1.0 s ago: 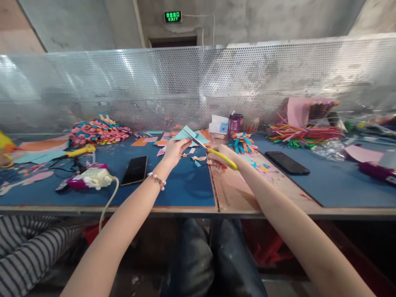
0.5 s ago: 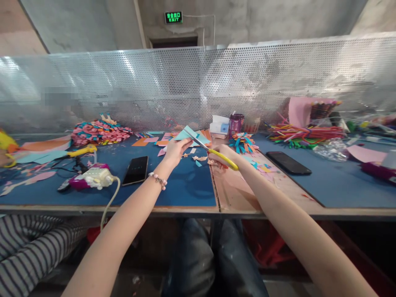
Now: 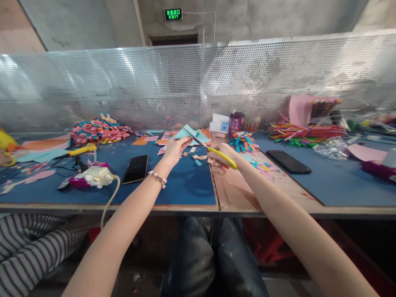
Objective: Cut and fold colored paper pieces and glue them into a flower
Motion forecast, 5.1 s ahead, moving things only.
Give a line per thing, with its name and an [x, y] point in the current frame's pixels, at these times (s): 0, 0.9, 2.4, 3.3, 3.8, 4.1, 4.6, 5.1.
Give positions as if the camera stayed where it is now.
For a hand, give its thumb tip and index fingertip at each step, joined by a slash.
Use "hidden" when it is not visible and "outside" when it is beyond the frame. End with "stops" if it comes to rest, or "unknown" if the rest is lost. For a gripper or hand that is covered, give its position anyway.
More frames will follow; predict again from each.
yellow and red handled scissors: [212, 150] [211, 148] [214, 141] [211, 143] [212, 143] [214, 141] [216, 138] [212, 140]
light blue folded paper: [185, 133] [183, 133] [202, 146] [201, 147] [201, 147] [200, 146] [194, 142] [192, 144]
left hand: [190, 138]/[189, 135] [188, 137]/[187, 137] [202, 144]/[200, 147] [201, 145]/[199, 146] [202, 148]/[200, 148] [199, 146]/[196, 146] [194, 147]/[192, 144] [194, 148]/[193, 147]
right hand: [209, 155]/[212, 159] [207, 153]/[211, 157] [207, 147]/[209, 141] [204, 151]/[207, 145] [204, 150]/[207, 145] [205, 145]/[208, 148] [208, 145]/[219, 141] [214, 146]/[219, 146]

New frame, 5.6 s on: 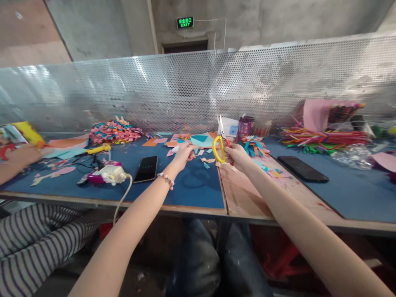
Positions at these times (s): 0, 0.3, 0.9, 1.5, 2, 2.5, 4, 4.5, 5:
yellow and red handled scissors: [221, 141] [220, 142] [225, 144] [221, 143] [221, 151] [218, 155] stops
light blue folded paper: [195, 144] [197, 144] [199, 143] [197, 139] [192, 136] [195, 136] stops
left hand: [199, 147]/[197, 147] [200, 147]/[199, 148] [200, 147]/[199, 149] [197, 141]/[196, 143] [193, 137]/[192, 138] [196, 138]/[192, 142] [196, 137]/[192, 142] unknown
right hand: [221, 151]/[227, 149] [218, 152]/[222, 151] [219, 153]/[227, 153] [220, 151]/[224, 153] [219, 154]/[220, 158] [216, 159]/[219, 163] stops

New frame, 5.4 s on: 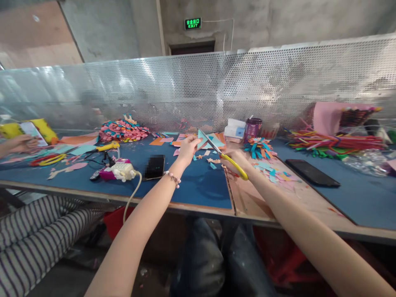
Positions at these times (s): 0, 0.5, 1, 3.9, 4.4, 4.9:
yellow and red handled scissors: [224, 157] [223, 156] [225, 155] [245, 165] stops
right hand: [222, 160]/[228, 165] [219, 159]/[229, 165] [217, 155]/[226, 163] [227, 159]/[223, 159] [230, 166]/[223, 163] [228, 167]/[221, 166]

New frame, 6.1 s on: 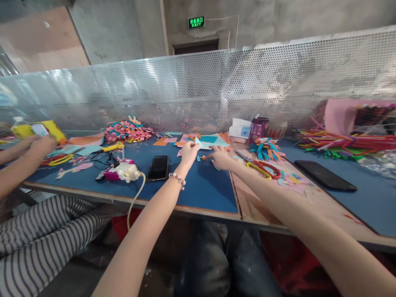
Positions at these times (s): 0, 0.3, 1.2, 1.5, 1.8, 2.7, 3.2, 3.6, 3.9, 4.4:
light blue folded paper: [199, 144] [200, 144] [202, 144] [202, 145] [204, 145] [205, 147] [209, 150] stops
small teal paper cutout: [217, 169] [217, 170] [217, 176] [209, 166] stops
left hand: [199, 145]/[199, 147] [200, 145]/[200, 147] [202, 147]/[202, 151] [202, 147]/[202, 151] [204, 148]/[203, 152] [205, 147]/[204, 147] [210, 150]/[209, 151] stops
right hand: [214, 161]/[207, 159] [208, 161]/[202, 159] [220, 179]/[213, 178] [234, 187]/[217, 188] [263, 178]/[249, 184] [210, 151]/[211, 152] [213, 148]/[213, 154] [213, 149]/[212, 147] stops

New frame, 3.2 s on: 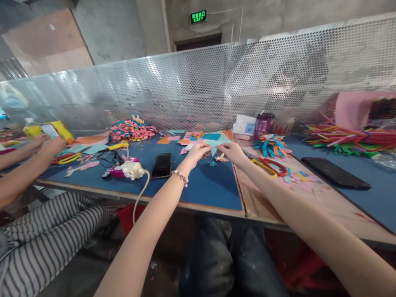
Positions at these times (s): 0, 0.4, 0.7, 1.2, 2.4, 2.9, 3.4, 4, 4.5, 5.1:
right hand: [216, 146]/[217, 152] [217, 146]/[216, 144] [217, 148]/[217, 144] [218, 147]/[216, 144] [220, 146]/[222, 145] [219, 153]/[216, 149] [218, 151]/[217, 153] [221, 148]/[221, 151] [219, 150]/[218, 152] [215, 150]/[217, 150]

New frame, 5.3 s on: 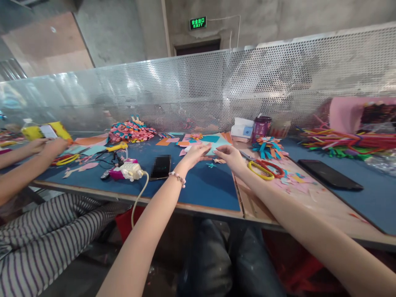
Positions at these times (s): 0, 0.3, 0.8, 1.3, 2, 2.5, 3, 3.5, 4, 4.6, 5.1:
left hand: [212, 145]/[213, 149] [214, 151]/[214, 148] [214, 151]/[214, 149] [214, 151]/[214, 149] [214, 148]/[214, 149] [204, 137]/[205, 142] [214, 151]/[215, 151] [215, 151]/[215, 151] [213, 147]/[213, 147] stops

